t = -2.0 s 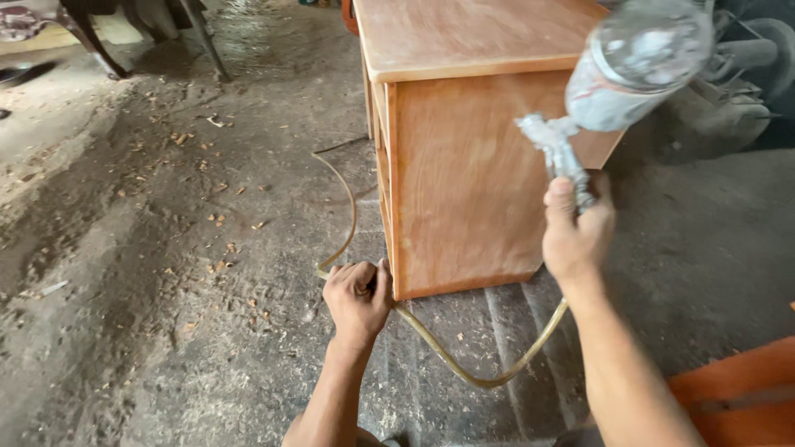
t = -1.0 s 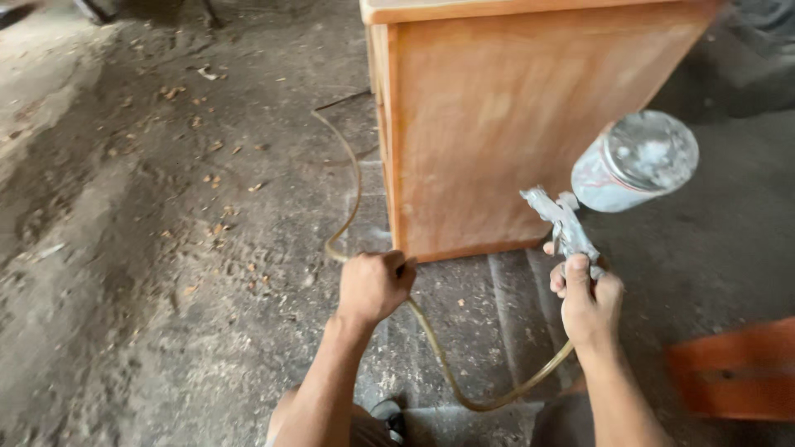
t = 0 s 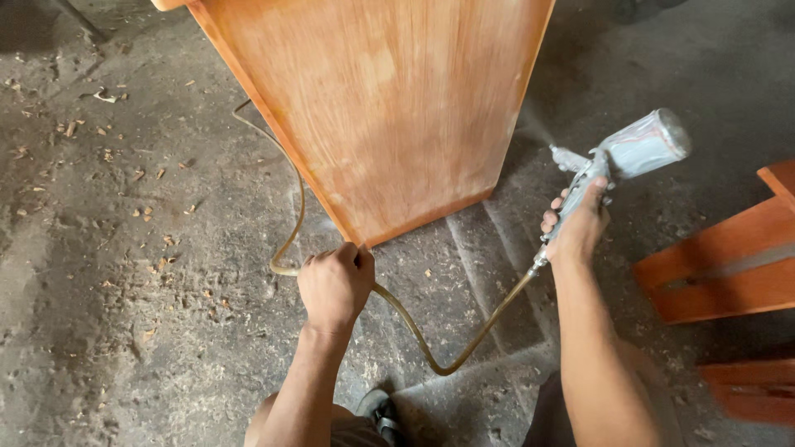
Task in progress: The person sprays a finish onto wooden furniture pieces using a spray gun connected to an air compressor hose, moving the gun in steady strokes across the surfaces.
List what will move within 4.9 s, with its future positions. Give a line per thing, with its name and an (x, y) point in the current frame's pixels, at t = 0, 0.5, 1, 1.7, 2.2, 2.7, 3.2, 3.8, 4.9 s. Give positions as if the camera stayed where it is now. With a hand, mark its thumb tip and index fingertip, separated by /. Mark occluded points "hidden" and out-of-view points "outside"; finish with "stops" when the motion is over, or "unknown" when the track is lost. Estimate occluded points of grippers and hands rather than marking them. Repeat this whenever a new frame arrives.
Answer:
spray gun with paint cup: (601, 165) (555, 216) (588, 181) (673, 95) (414, 232) (396, 270) (407, 284) (415, 272) (400, 256)
yellowish air hose: (381, 292) (390, 296) (368, 281) (377, 285) (182, 423) (238, 388) (242, 369) (212, 348) (293, 356)
left hand: (363, 246)/(354, 266) (373, 255)/(367, 268) (347, 245)/(341, 258) (356, 244)/(349, 265) (157, 416)/(149, 424) (240, 432)/(221, 412) (400, 355)/(422, 324) (392, 344)/(371, 309) (355, 368)/(352, 362)
right hand: (607, 178)/(570, 194) (555, 220)/(532, 236) (590, 193)/(560, 211) (672, 122)/(628, 141) (404, 293)/(393, 289) (396, 325)/(388, 324) (424, 335)/(428, 322) (435, 330)/(441, 335) (402, 289)/(410, 295)

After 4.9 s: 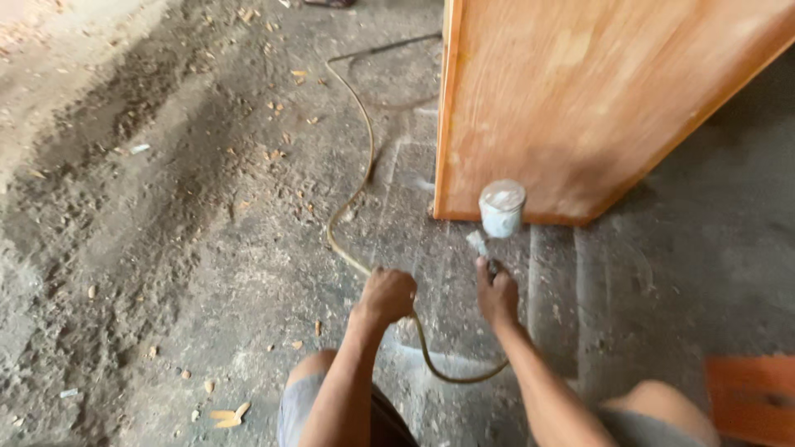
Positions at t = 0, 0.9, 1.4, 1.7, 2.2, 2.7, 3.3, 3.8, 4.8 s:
spray gun with paint cup: (492, 233) (592, 251) (584, 251) (514, 245) (515, 246) (639, 254) (495, 236) (538, 239) (526, 244)
yellowish air hose: (365, 272) (413, 269) (411, 264) (403, 256) (403, 259) (418, 256) (405, 246) (413, 248) (412, 247)
left hand: (410, 307)/(409, 301) (452, 302)/(454, 301) (469, 310)/(459, 295) (468, 289)/(446, 284) (465, 282)/(446, 283) (477, 276)/(462, 282) (464, 253)/(450, 265) (470, 255)/(457, 265) (471, 257)/(457, 267)
right hand: (481, 262)/(482, 271) (570, 262)/(573, 272) (565, 260)/(564, 273) (499, 264)/(499, 274) (499, 264)/(500, 274) (607, 260)/(609, 271) (483, 258)/(481, 267) (521, 259)/(522, 265) (506, 266)/(506, 271)

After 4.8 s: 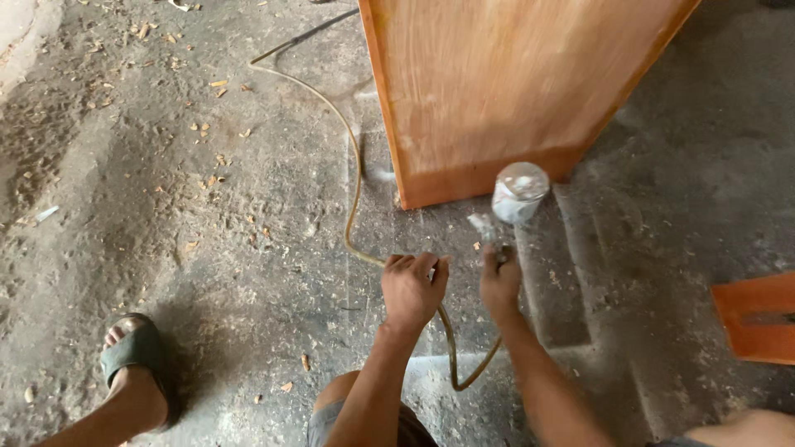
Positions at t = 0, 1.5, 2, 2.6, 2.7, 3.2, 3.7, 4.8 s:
spray gun with paint cup: (503, 220) (566, 192) (447, 213) (430, 224) (422, 229) (432, 201) (442, 141) (483, 208)
yellowish air hose: (376, 262) (383, 257) (368, 258) (368, 269) (369, 271) (348, 269) (336, 268) (356, 267)
left hand: (446, 257)/(433, 273) (448, 249)/(437, 263) (432, 249)/(423, 264) (433, 265)/(423, 275) (430, 270)/(422, 277) (409, 259)/(402, 273) (397, 249)/(392, 263) (419, 265)/(408, 277)
right hand: (488, 248)/(489, 254) (545, 220)/(547, 224) (446, 249)/(446, 250) (440, 265)/(445, 249) (434, 266)/(440, 250) (436, 240)/(455, 236) (449, 204)/(475, 195) (470, 244)/(481, 243)

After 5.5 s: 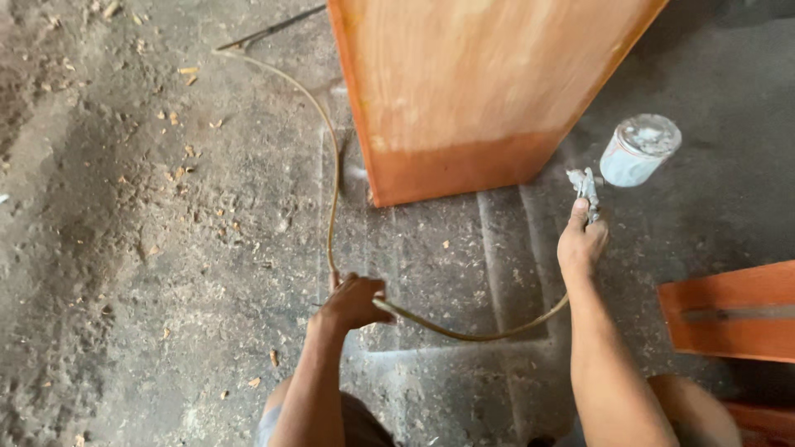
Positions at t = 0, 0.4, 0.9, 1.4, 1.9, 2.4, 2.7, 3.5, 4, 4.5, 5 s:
spray gun with paint cup: (606, 179) (539, 191) (615, 194) (689, 151) (601, 196) (562, 213) (507, 211) (738, 105) outside (776, 72) (646, 173)
yellowish air hose: (380, 304) (372, 321) (401, 294) (433, 254) (456, 250) (444, 274) (434, 289) (471, 217) (485, 217) (521, 267) (483, 278)
left hand: (395, 323)/(385, 305) (373, 321)/(356, 327) (398, 292)/(377, 312) (420, 244)/(401, 259) (445, 236)/(433, 244) (431, 264)/(422, 267) (419, 271)/(411, 273) (452, 204)/(455, 203) (469, 209)/(463, 208) (518, 263)/(499, 269) (471, 268)/(459, 274)
right hand: (580, 201)/(586, 206) (531, 220)/(521, 233) (599, 219)/(578, 228) (684, 172)/(645, 188) (597, 203)/(576, 220) (555, 218)/(537, 232) (504, 225)/(491, 242) (734, 128)/(680, 146) outside (746, 127)/(752, 135) (626, 197)/(619, 222)

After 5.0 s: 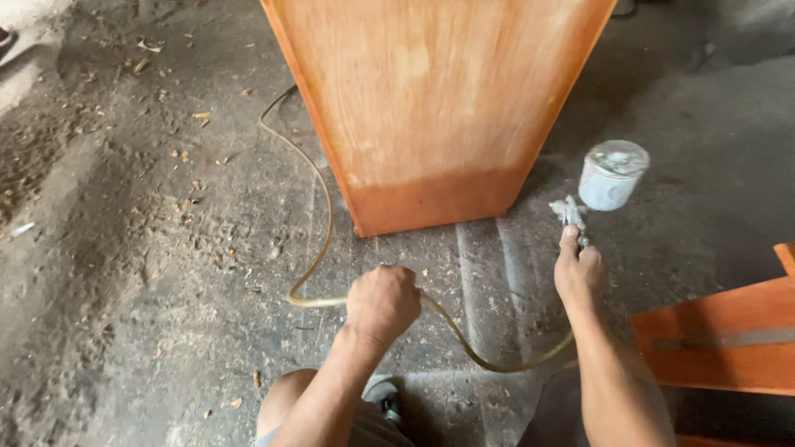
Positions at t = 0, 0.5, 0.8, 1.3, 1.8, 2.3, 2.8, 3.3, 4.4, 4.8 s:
spray gun with paint cup: (586, 206) (481, 207) (412, 215) (486, 206) (586, 195) (420, 210) (488, 200) (545, 188) (562, 182) (473, 191)
yellowish air hose: (426, 299) (372, 300) (368, 308) (376, 304) (393, 291) (367, 307) (375, 303) (394, 301) (385, 295) (374, 300)
left hand: (415, 290)/(405, 296) (375, 266)/(355, 274) (359, 268)/(348, 279) (371, 269)/(356, 279) (390, 296)/(370, 283) (379, 287)/(350, 284) (377, 276)/(355, 280) (393, 303)/(367, 281) (384, 268)/(366, 270) (371, 264)/(359, 268)
right hand: (568, 228)/(568, 251) (469, 229)/(469, 239) (408, 248)/(409, 255) (477, 235)/(484, 236) (559, 216)/(564, 227) (415, 246)/(418, 244) (478, 233)/(487, 238) (524, 214)/(532, 227) (543, 212)/(551, 219) (463, 224)/(465, 222)

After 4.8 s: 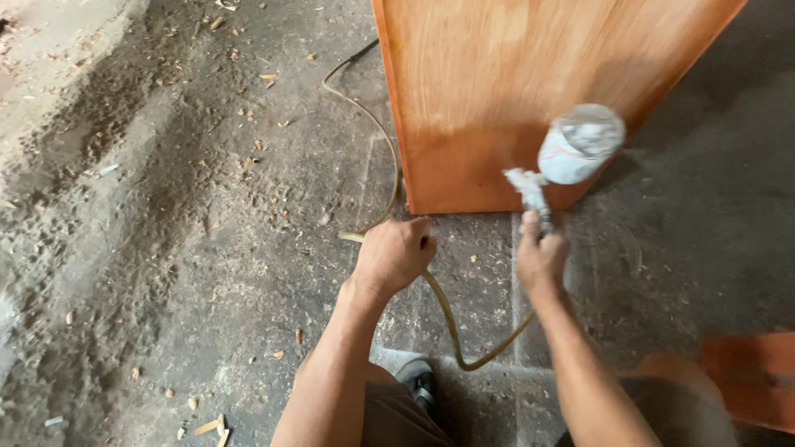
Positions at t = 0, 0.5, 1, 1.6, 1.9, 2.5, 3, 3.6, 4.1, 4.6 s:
spray gun with paint cup: (549, 176) (518, 174) (688, 167) (450, 164) (550, 159) (667, 152) (447, 158) (680, 142) (529, 143) (547, 135)
yellowish air hose: (430, 278) (432, 280) (449, 265) (434, 273) (439, 268) (446, 264) (434, 272) (448, 264) (435, 268) (439, 267)
left hand: (431, 240)/(417, 243) (433, 239)/(420, 241) (447, 233)/(431, 236) (437, 227)/(425, 232) (439, 226)/(429, 230) (443, 224)/(435, 229) (438, 226)/(428, 231) stops
right hand: (533, 211)/(534, 210) (505, 211)/(514, 201) (644, 194)/(657, 202) (446, 207)/(453, 206) (533, 199)/(542, 210) (628, 184)/(629, 193) (448, 204)/(456, 200) (647, 181)/(652, 188) (512, 188)/(510, 196) (529, 183)/(532, 187)

